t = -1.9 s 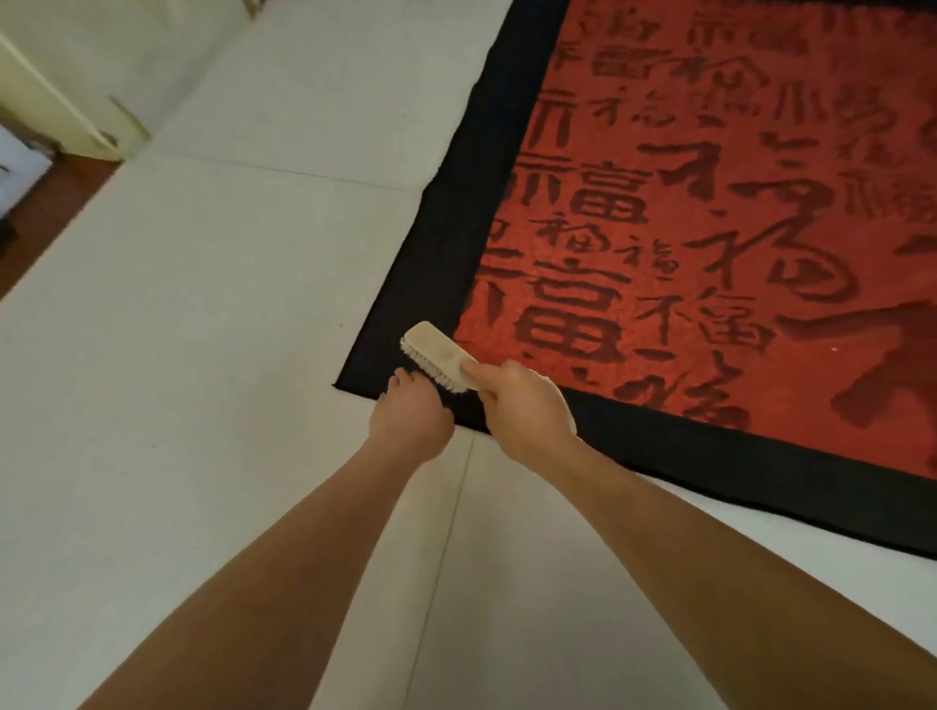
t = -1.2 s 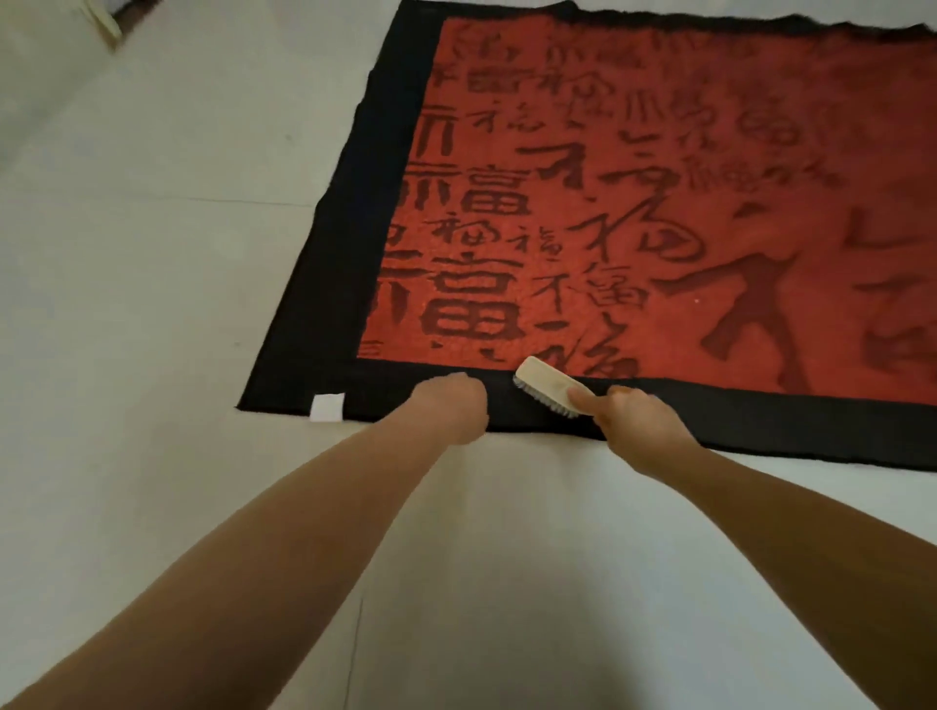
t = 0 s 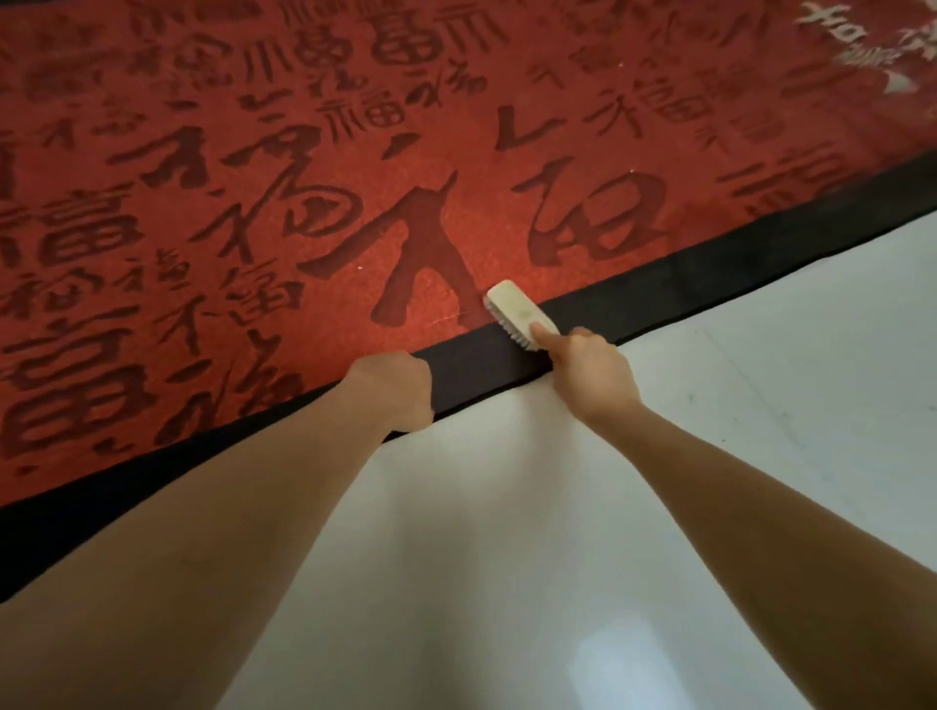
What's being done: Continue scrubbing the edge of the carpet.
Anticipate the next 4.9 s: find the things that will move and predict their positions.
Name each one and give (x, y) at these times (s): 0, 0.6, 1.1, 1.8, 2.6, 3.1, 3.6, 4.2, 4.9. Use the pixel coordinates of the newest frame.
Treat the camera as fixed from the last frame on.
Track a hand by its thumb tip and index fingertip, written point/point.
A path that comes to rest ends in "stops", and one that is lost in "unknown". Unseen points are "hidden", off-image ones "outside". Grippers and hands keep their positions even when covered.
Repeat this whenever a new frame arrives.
cream scrub brush: (521, 316) (688, 279) (546, 352) (394, 395) (162, 486) outside outside outside outside
left hand: (426, 395)/(409, 379) (532, 371)/(538, 339) (449, 404)/(446, 362) (247, 507)/(250, 446) (83, 560)/(56, 504) outside outside outside outside
right hand: (564, 352)/(534, 317) (712, 316)/(698, 295) (583, 417)/(554, 369) (414, 440)/(410, 412) (193, 541)/(178, 482) outside outside outside outside

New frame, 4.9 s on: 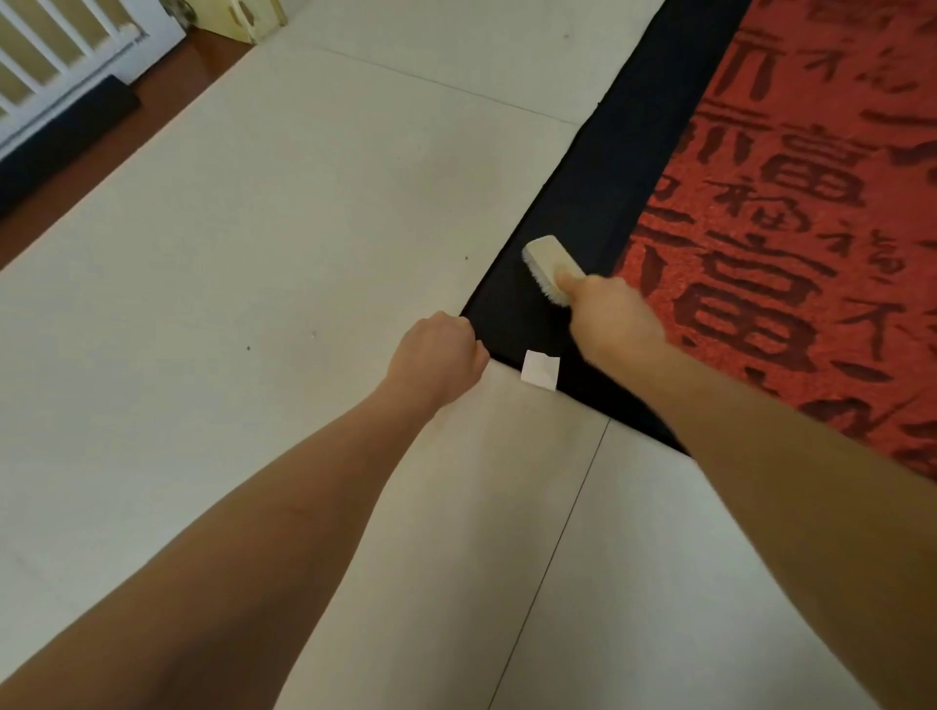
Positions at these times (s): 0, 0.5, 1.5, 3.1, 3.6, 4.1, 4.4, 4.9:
cream scrub brush: (555, 271) (644, 340) (520, 293) (525, 319) (520, 360) (489, 339) (500, 342) (505, 303)
left hand: (473, 333)/(452, 357) (476, 327)/(453, 359) (468, 290)/(453, 292) (461, 300)/(469, 308) (469, 322)/(458, 332) (459, 327)/(460, 332) (455, 322)/(456, 328) (462, 312)/(442, 316)
right hand: (590, 307)/(567, 286) (687, 398)/(656, 330) (555, 347)/(529, 298) (562, 372)/(530, 325) (554, 419)/(520, 348) (534, 373)/(495, 334) (544, 370)/(499, 338) (548, 329)/(511, 309)

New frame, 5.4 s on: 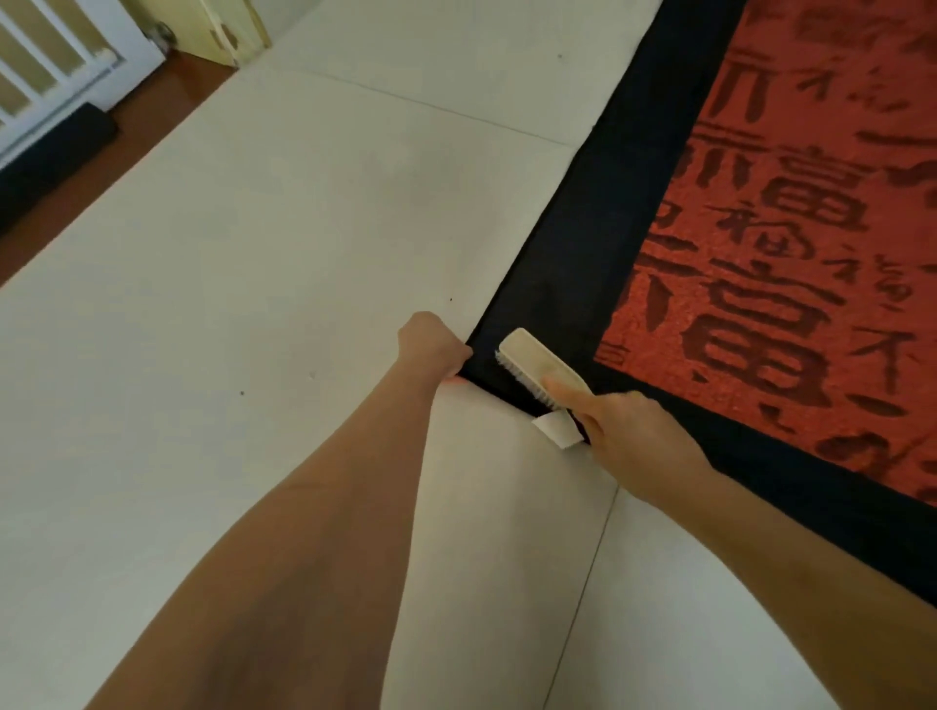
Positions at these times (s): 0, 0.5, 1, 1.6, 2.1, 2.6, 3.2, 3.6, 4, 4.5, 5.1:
cream scrub brush: (542, 370) (492, 348) (542, 348) (624, 397) (594, 405) (742, 442) (805, 456) (861, 479) (865, 476) (743, 457) outside
left hand: (470, 346)/(448, 346) (450, 367)/(459, 362) (443, 352)/(449, 354) (557, 391)/(547, 334) (548, 400)/(540, 341) (554, 409)/(552, 346) (648, 441)/(646, 372) (650, 465)/(647, 376) (652, 456)/(692, 391) (692, 448)/(680, 408) (732, 497)/(724, 398)
right hand: (583, 420)/(542, 377) (523, 386)/(489, 358) (587, 397)/(548, 350) (627, 464)/(619, 395) (615, 475)/(596, 411) (750, 528)/(734, 443) (834, 548)/(811, 454) (883, 572)/(857, 489) (873, 560)/(855, 473) (740, 533)/(727, 452) outside/(932, 517)

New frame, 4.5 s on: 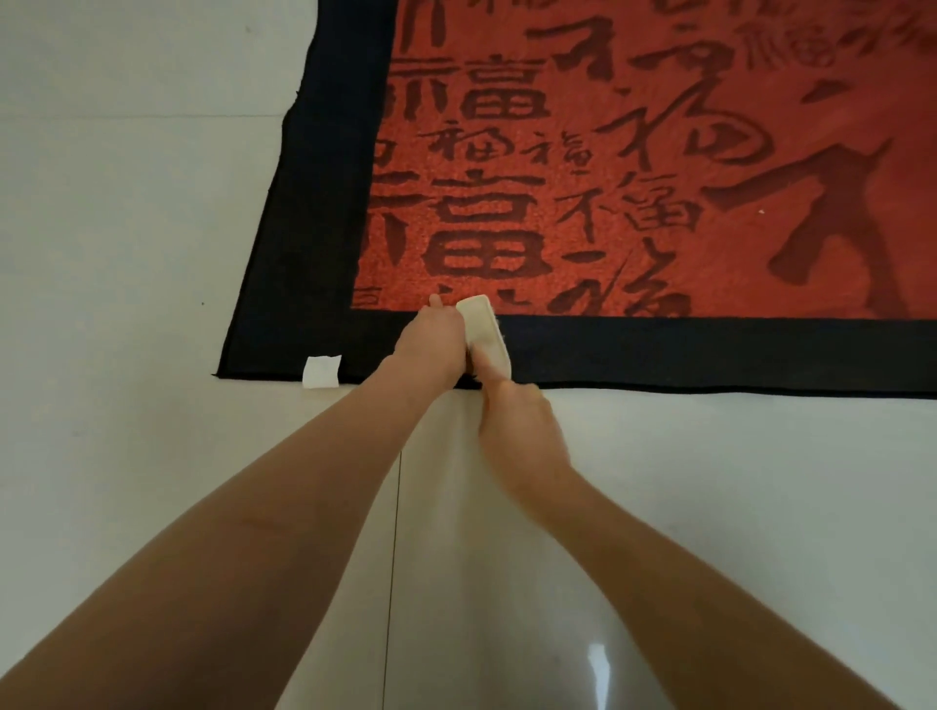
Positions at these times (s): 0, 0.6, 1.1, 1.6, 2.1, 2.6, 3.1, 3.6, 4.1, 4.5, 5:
cream scrub brush: (485, 338) (644, 324) (531, 374) (580, 360) (710, 318) (704, 322) (705, 338) (755, 359) (727, 367) (780, 352) (849, 325)
left hand: (460, 349)/(446, 320) (503, 375)/(476, 297) (495, 378)/(477, 295) (488, 379)/(474, 297) (599, 379)/(566, 291) (623, 378)/(591, 297) (616, 383)/(590, 299) (611, 382)/(597, 303) (610, 372)/(622, 307) (690, 385)/(666, 304) (707, 380)/(682, 298)
right hand: (503, 400)/(475, 340) (652, 391)/(629, 324) (568, 448)/(533, 365) (648, 407)/(585, 348) (748, 381)/(710, 331) (722, 388)/(690, 331) (750, 399)/(705, 335) (769, 437)/(745, 354) (769, 444)/(740, 362) (822, 420)/(790, 344) (853, 388)/(829, 322)

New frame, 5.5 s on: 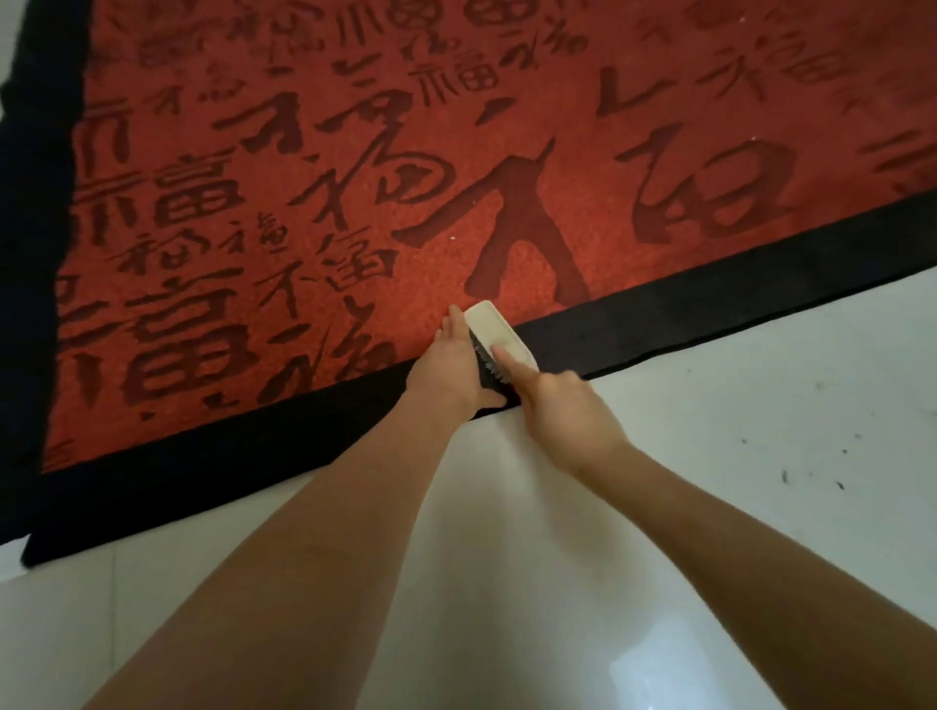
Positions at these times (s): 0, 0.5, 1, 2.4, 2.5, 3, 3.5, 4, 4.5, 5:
cream scrub brush: (499, 341) (611, 299) (551, 335) (723, 254) (740, 260) (855, 229) (913, 227) (799, 270) (844, 262) (814, 235)
left hand: (502, 397)/(450, 308) (504, 401)/(477, 316) (549, 391)/(496, 330) (661, 322)/(672, 288) (657, 324)/(665, 292) (698, 328)/(675, 310) (696, 335)/(671, 303) (676, 330)/(668, 292) (666, 331)/(664, 301) (669, 330)/(665, 310)
right hand: (532, 387)/(492, 336) (646, 351)/(610, 295) (590, 384)/(547, 329) (744, 315)/(718, 256) (769, 301)/(751, 271) (860, 276)/(847, 232) (899, 272)/(905, 231) (801, 326)/(786, 280) (878, 312)/(854, 256) (825, 286)/(795, 237)

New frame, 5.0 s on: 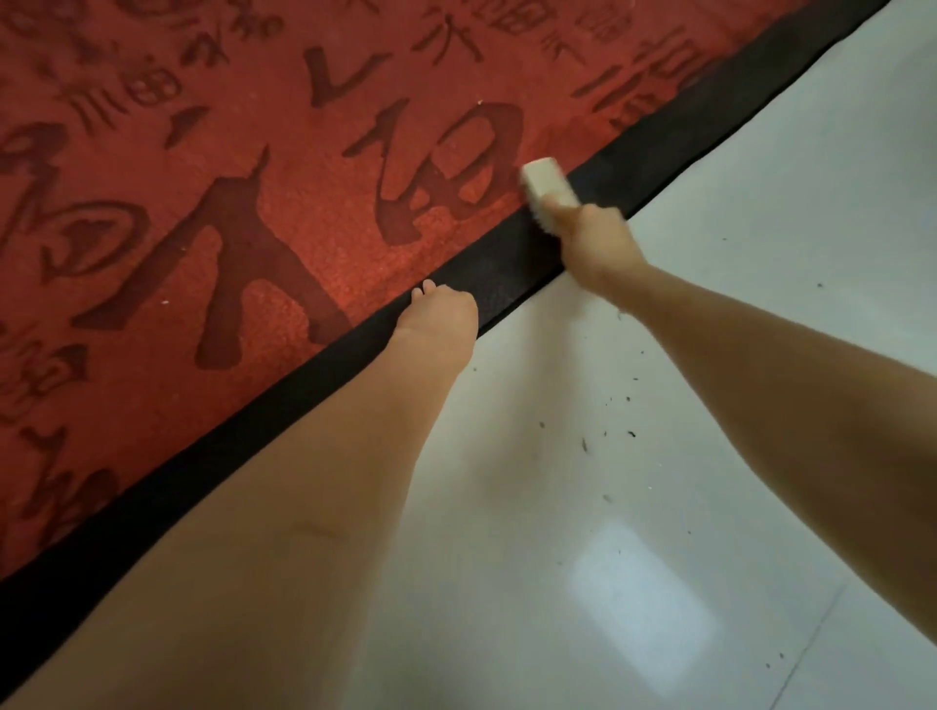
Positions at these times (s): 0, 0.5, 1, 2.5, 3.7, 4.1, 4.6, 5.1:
cream scrub brush: (549, 193) (555, 195) (540, 258) (571, 244) (470, 313) (385, 372) (354, 392) (423, 350)
left hand: (446, 332)/(441, 309) (439, 328)/(443, 308) (432, 331)/(434, 310) (399, 391)/(407, 381) (370, 431)/(381, 382) (319, 463)/(325, 407) (275, 490)/(300, 431) (263, 528)/(279, 457)
right hand: (573, 242)/(537, 199) (562, 247)/(548, 199) (580, 309)/(548, 266) (593, 285)/(582, 257) (508, 371)/(461, 308) (443, 435)/(377, 367) (426, 437)/(357, 389) (465, 397)/(419, 341)

